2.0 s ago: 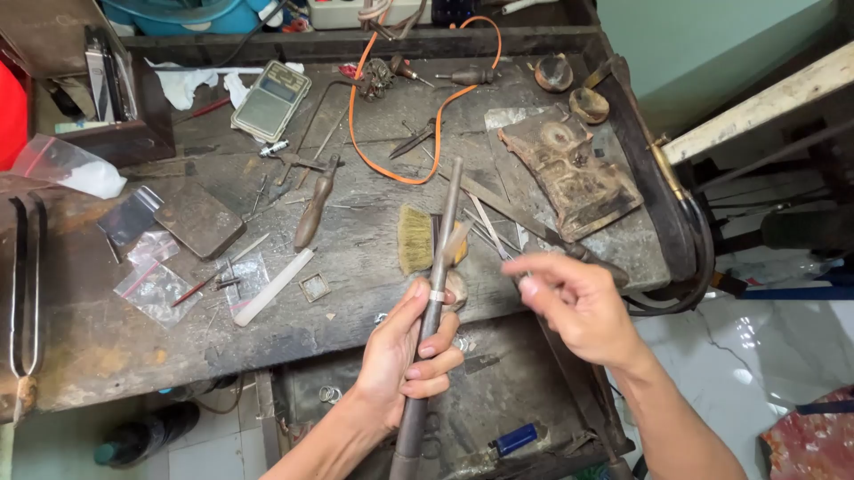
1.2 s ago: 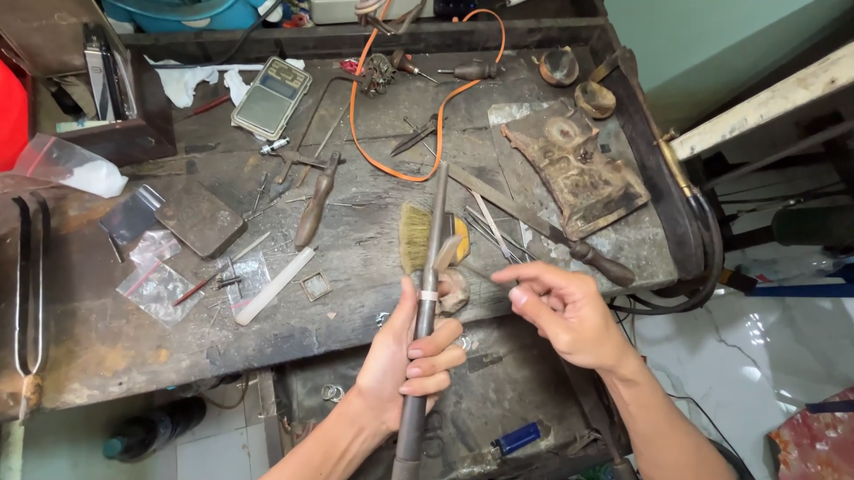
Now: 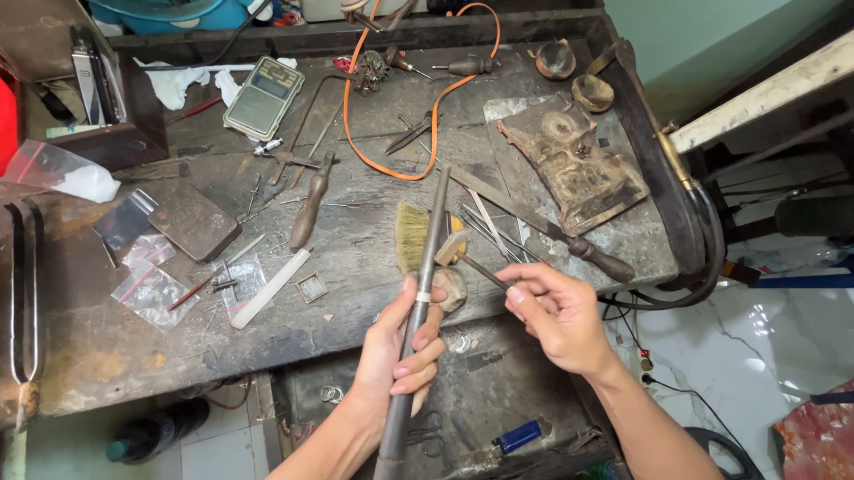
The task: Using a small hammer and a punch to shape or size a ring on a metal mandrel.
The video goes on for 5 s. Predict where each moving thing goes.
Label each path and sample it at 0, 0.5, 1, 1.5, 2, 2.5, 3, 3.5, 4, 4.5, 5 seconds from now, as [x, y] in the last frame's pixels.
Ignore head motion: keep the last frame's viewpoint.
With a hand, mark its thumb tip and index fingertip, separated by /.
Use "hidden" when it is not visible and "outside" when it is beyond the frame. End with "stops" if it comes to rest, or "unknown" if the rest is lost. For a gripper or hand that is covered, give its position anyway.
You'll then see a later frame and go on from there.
silver ring: [423, 296] [418, 298] [424, 304] [423, 299] [428, 302] [422, 299] [421, 298] [428, 302] [426, 305] [424, 299] [403, 292]
small hammer: [483, 271] [466, 291] [486, 277] [492, 268] [500, 275] [478, 296] [498, 284] [495, 281] [474, 305] [473, 381] [435, 379]
left hand: [410, 279]/[446, 295] [403, 281]/[438, 302] [416, 277]/[448, 285] [410, 281]/[441, 291] [418, 279]/[454, 290] [414, 274]/[411, 335] [411, 275]/[406, 336] [420, 281]/[427, 324] [421, 282]/[418, 338] [412, 282]/[422, 322] [390, 277]/[400, 304]
right hand: [512, 294]/[499, 280] [496, 311]/[484, 298] [518, 297]/[509, 289] [514, 295]/[503, 285] [524, 298]/[516, 287] [504, 318]/[491, 306] [519, 315]/[506, 304] [520, 309]/[507, 292] [504, 321]/[490, 311] [455, 466]/[482, 423] [446, 394]/[433, 447]

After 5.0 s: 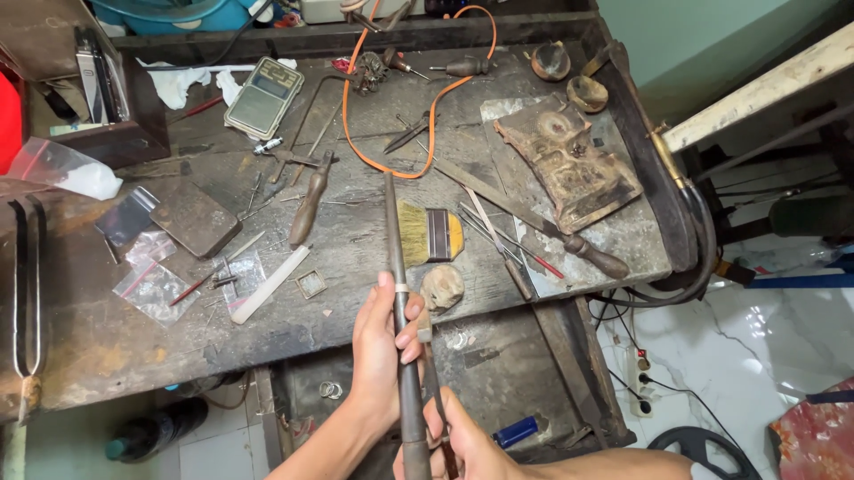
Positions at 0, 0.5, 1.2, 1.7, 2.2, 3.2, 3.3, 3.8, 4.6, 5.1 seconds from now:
tapered steel ring mandrel: [404, 327] [407, 306] [443, 297] [440, 302] [438, 302] [431, 297] stops
silver ring: [400, 287] [412, 231] [451, 246] [451, 252] [448, 248] [440, 224] stops
small hammer: [432, 373] [441, 251] [568, 230] [524, 164] [526, 150] [482, 241] [497, 232] [496, 233] stops
slim metal file: [498, 244] [498, 244] [498, 244] [495, 215] [505, 194] [519, 205] stops
left hand: [388, 272]/[398, 299] [399, 223]/[411, 273] [446, 237]/[443, 286] [447, 246]/[443, 271] [445, 243]/[442, 265] [431, 215]/[450, 237] [432, 216]/[451, 235] stops
right hand: [443, 388]/[431, 440] [447, 311]/[429, 302] [509, 248]/[549, 252] [502, 202]/[520, 196] [504, 191]/[525, 188] [507, 261]/[496, 254] [525, 257]/[516, 248] [517, 257]/[509, 248] [518, 254]/[507, 245] [509, 261]/[499, 253]

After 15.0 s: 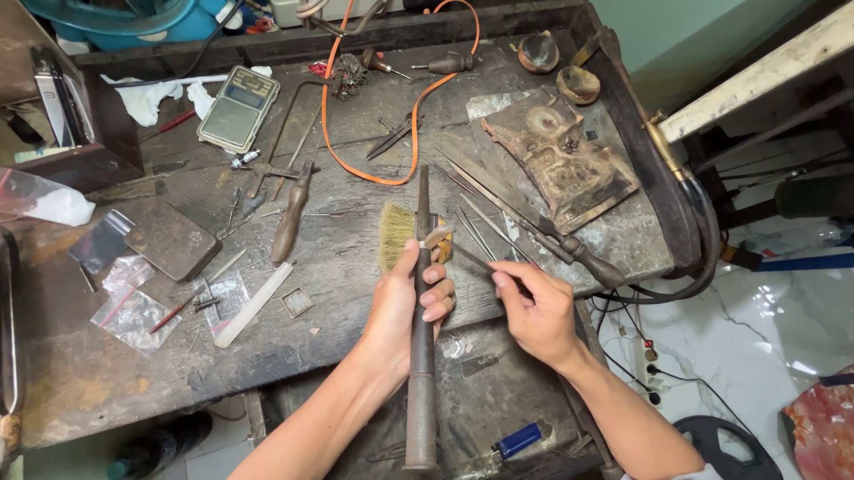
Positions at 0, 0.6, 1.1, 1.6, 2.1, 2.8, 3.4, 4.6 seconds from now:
small hammer: [471, 257] [482, 249] [487, 247] [482, 248] [473, 256] [472, 257] [481, 249] [466, 260]

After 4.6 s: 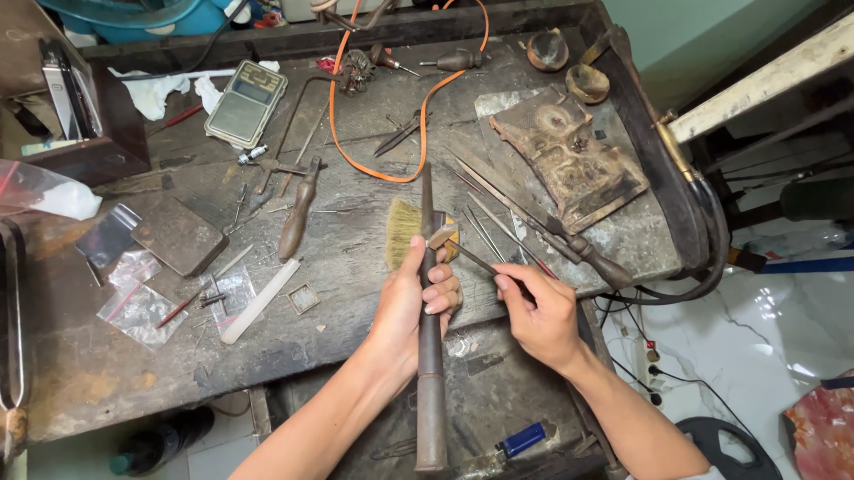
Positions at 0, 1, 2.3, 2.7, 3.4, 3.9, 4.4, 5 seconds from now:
small hammer: [474, 259] [471, 262] [493, 248] [472, 261] [473, 260] [476, 258] stops
left hand: [419, 234]/[442, 252] [412, 228]/[438, 254] [416, 236]/[434, 253] [416, 236]/[435, 251] [422, 234]/[429, 262] [423, 236]/[424, 263] [424, 236]/[425, 261] [418, 237]/[430, 256]
right hand: [498, 274]/[489, 272] [496, 280]/[484, 275] [514, 271]/[503, 262] [495, 275]/[485, 272] stops

